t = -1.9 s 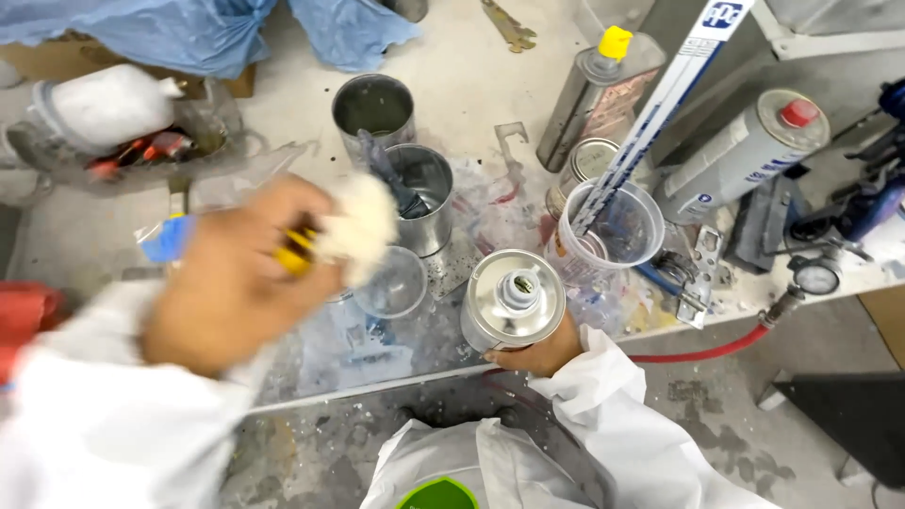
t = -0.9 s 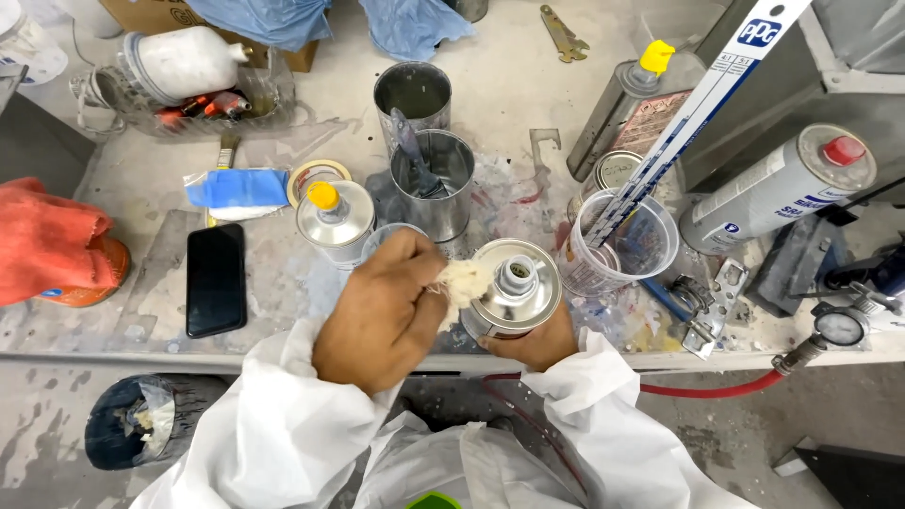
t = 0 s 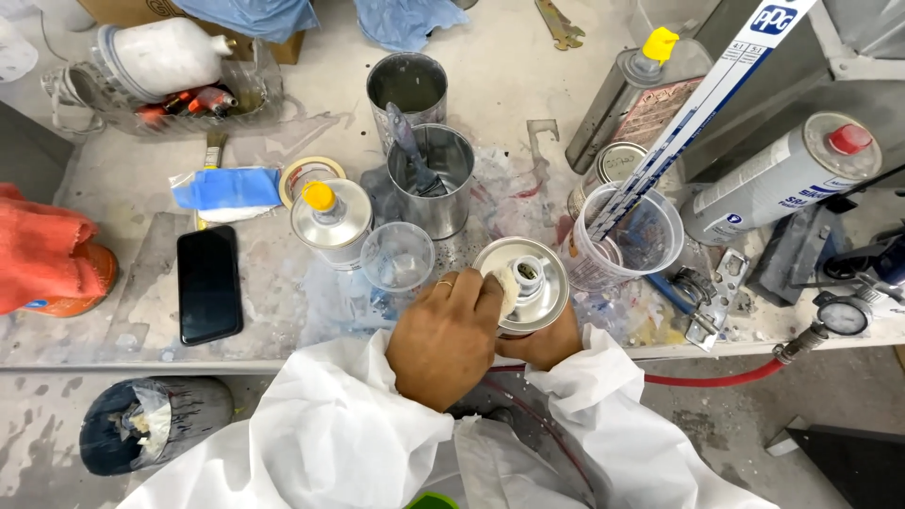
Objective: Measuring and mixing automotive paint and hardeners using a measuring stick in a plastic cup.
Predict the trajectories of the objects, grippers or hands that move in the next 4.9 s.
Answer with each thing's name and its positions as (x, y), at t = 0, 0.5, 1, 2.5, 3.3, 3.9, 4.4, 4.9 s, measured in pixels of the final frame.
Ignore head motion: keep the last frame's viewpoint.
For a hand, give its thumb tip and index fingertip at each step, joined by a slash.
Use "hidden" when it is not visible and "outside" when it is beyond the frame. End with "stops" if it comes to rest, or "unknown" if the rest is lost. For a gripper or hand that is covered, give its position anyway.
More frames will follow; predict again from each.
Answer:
off-white rag wad: (506, 287) (252, 207) (276, 263) (291, 313) stops
metal can with white and orange label: (523, 288) (520, 288) (518, 290) (531, 304) (539, 297) stops
yellow screw cap: hidden (202, 245) (229, 268) (549, 258) (550, 265) (546, 267) (535, 263) (539, 263)
left hand: (482, 306)/(493, 276) (237, 231)/(227, 200) (251, 259)/(246, 258) (548, 277)/(546, 264) (544, 282)/(536, 267) (535, 279)/(539, 265) (542, 280)/(521, 269) (562, 265)/(524, 272)
right hand: (481, 346)/(499, 302) (521, 339)/(563, 270) (496, 345)/(576, 235) (568, 269)/(537, 231) (576, 281)/(563, 241) (567, 333)/(575, 317) (574, 330)/(583, 314) (571, 335)/(587, 326)

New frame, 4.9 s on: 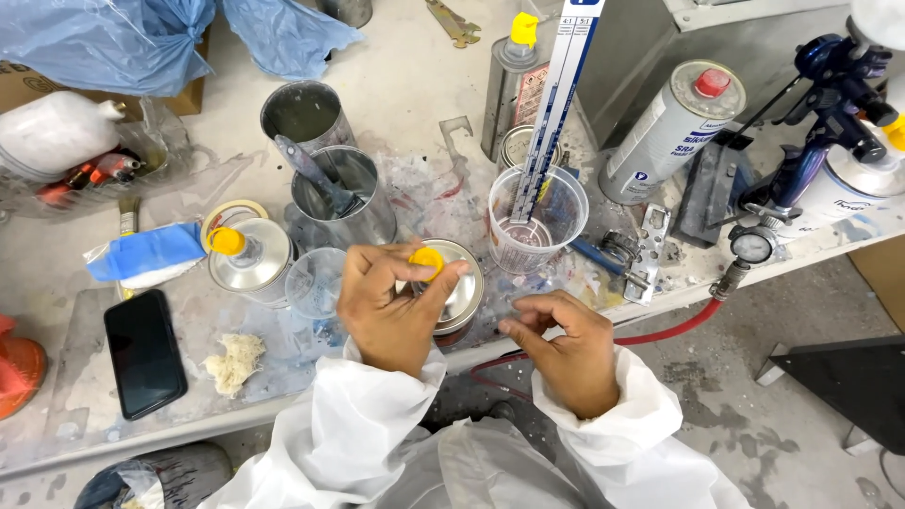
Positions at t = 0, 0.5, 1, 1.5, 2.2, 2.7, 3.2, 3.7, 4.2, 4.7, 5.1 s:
metal can with white and orange label: (452, 294) (452, 294) (452, 294) (452, 294) (448, 289) (429, 215) (416, 156) stops
yellow screw cap: (427, 263) (432, 266) (434, 264) (429, 262) (424, 260) (432, 168) (412, 106) stops
metal can with white and gray label and yellow cap: (848, 187) (848, 187) (848, 187) (848, 187) (848, 187) (848, 187) (848, 187) (848, 187) (848, 187) (861, 164) (895, 194)
left hand: (462, 259)/(428, 273) (460, 278)/(434, 275) (448, 277)/(444, 265) (449, 275)/(442, 265) (457, 279)/(408, 224) (392, 431)/(384, 374) (379, 453)/(378, 443) (423, 428)/(412, 435) (571, 424)/(556, 431) (618, 427)/(602, 439) (691, 416)/(676, 426)
right hand: (501, 322)/(514, 310) (499, 326)/(507, 316) (497, 328)/(503, 316) (495, 329)/(501, 317) (427, 345)/(480, 279) (438, 264)/(486, 218) (422, 288)/(428, 262) (622, 360)/(600, 382) (839, 233)/(904, 205) (779, 195)/outside (855, 241)/outside

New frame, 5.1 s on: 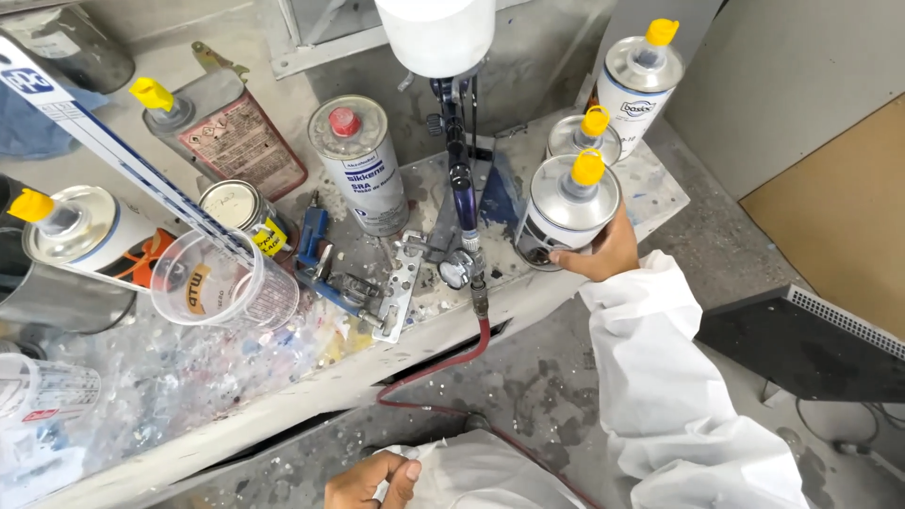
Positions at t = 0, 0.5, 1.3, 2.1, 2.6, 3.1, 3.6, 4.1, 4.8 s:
short metal can with hazard label: (583, 141) (583, 141) (599, 167) (293, 486) (132, 470) (173, 462) (213, 422) (259, 323) (241, 297)
yellow screw cap: (595, 122) (595, 122) (616, 135) (195, 497) outside (26, 492) (67, 455) (155, 436) (164, 436)
metal can with white and gray label and yellow cap: (567, 209) (542, 190) (522, 191) stops
left hand: (415, 466)/(409, 477) (430, 468)/(423, 477) (424, 474)/(417, 486) outside/(277, 496) outside/(72, 468) (106, 508)/(109, 473) (141, 470)/(117, 445) (201, 452)/(171, 438) (205, 455)/(176, 441)
right hand: (558, 257)/(587, 177) (522, 236)/(586, 183) (569, 189)/(640, 141) (294, 507)/(289, 451) (143, 508)/(179, 409) (177, 505)/(207, 403) (219, 469)/(255, 368) (282, 376)/(313, 270) (269, 349)/(295, 246)

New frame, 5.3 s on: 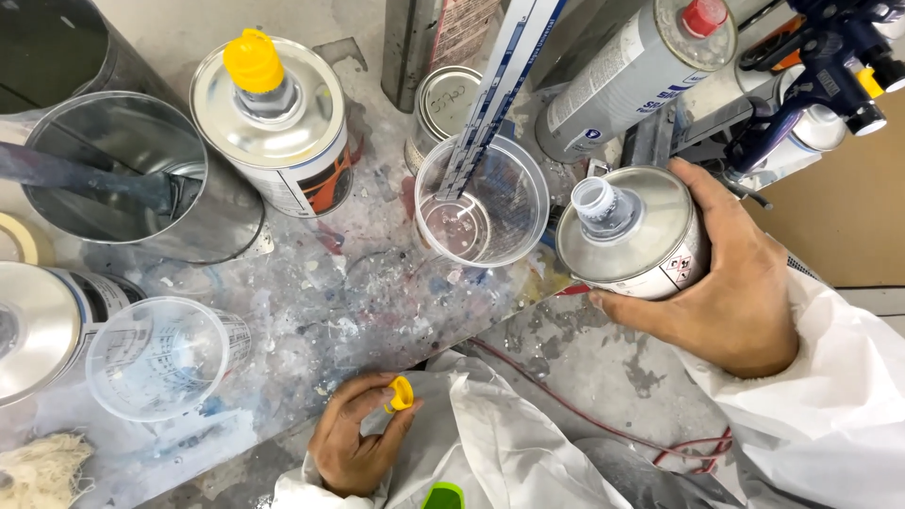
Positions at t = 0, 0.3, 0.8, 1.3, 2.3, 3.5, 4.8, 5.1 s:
short metal can with hazard label: (632, 235) (622, 229) (618, 224) (612, 222) (610, 219) (609, 222) (619, 223) (637, 240)
right hand: (606, 301)/(676, 167) (602, 299)/(663, 159) (600, 294)/(654, 151) (600, 292)/(637, 144) (609, 287)/(630, 141) (609, 289)/(628, 143) (602, 297)/(653, 142) (616, 318)/(682, 165)

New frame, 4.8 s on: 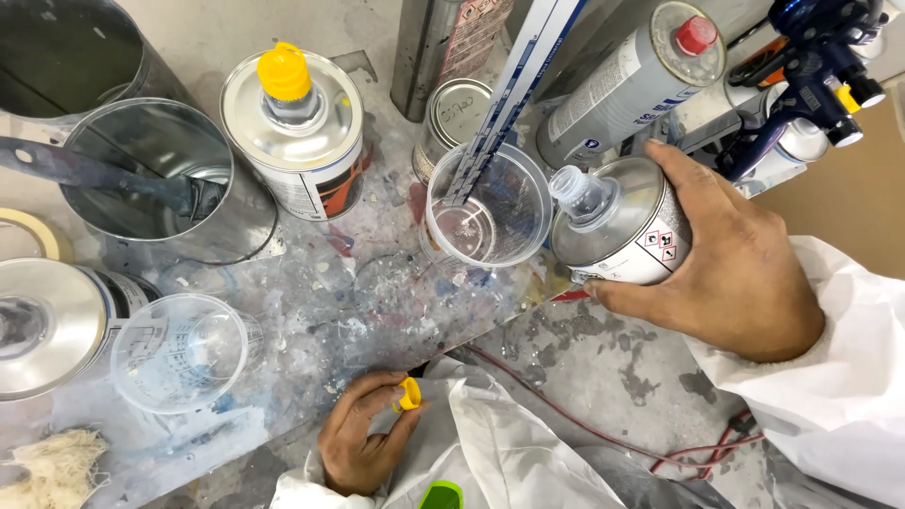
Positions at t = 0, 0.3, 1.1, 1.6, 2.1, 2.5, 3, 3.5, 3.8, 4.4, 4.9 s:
short metal can with hazard label: (622, 223) (638, 239) (593, 322) (541, 385) (575, 402) (682, 388) (798, 352) (819, 340) (815, 340) (809, 341) (819, 358)
yellow screw cap: (409, 394) (405, 396) (439, 403) (481, 367) (488, 383) (575, 374) (666, 343) (654, 328) (665, 331) (673, 326) (693, 358)
left hand: (425, 409)/(399, 393) (430, 417)/(401, 394) (487, 455)/(463, 408) (533, 439)/(505, 383) (568, 428)/(547, 373) (724, 415)/(734, 376) (867, 359)/(858, 322) (863, 349)/(842, 311) (865, 356)/(870, 320) (886, 355)/(896, 319) (897, 379)/outside
right hand: (606, 294)/(655, 147) (620, 315)/(682, 168) (570, 387)/(640, 274) (520, 437)/(579, 334) (555, 438)/(621, 361) (679, 445)/(725, 342) (788, 387)/(858, 314) (813, 371)/(884, 305) (812, 377)/(876, 302) (807, 383)/(869, 302) (824, 405)/(870, 313)

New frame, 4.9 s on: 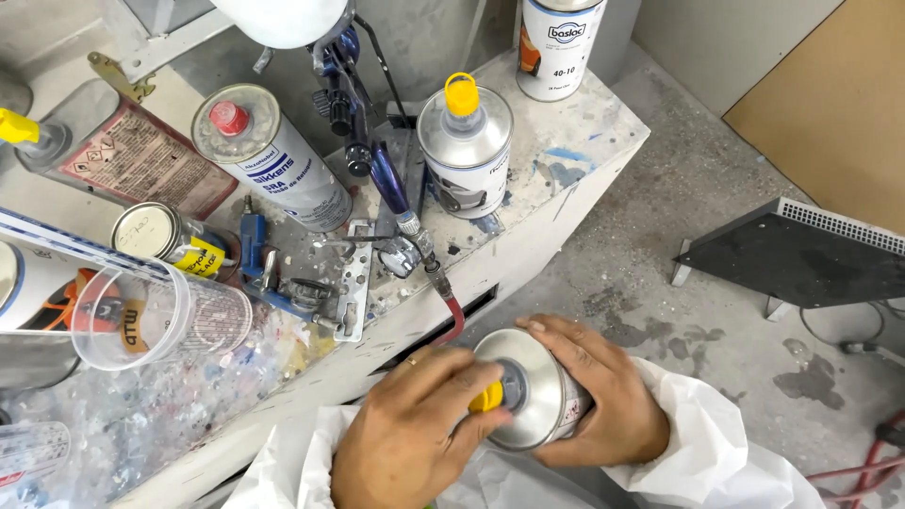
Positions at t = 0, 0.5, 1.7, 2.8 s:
short metal can with hazard label: (529, 389) (557, 417) (552, 119) (552, 119)
yellow screw cap: (486, 394) (540, 418) (549, 77) (549, 77)
metal can with white and gray label and yellow cap: (465, 153) (465, 153) (462, 154) outside
left hand: (503, 420)/(496, 377) (512, 471)/(546, 440) (385, 456)/(360, 430) outside
right hand: (531, 448)/(528, 331) (591, 474)/(528, 340) (435, 202)/(501, 118) (243, 499)/(237, 444)

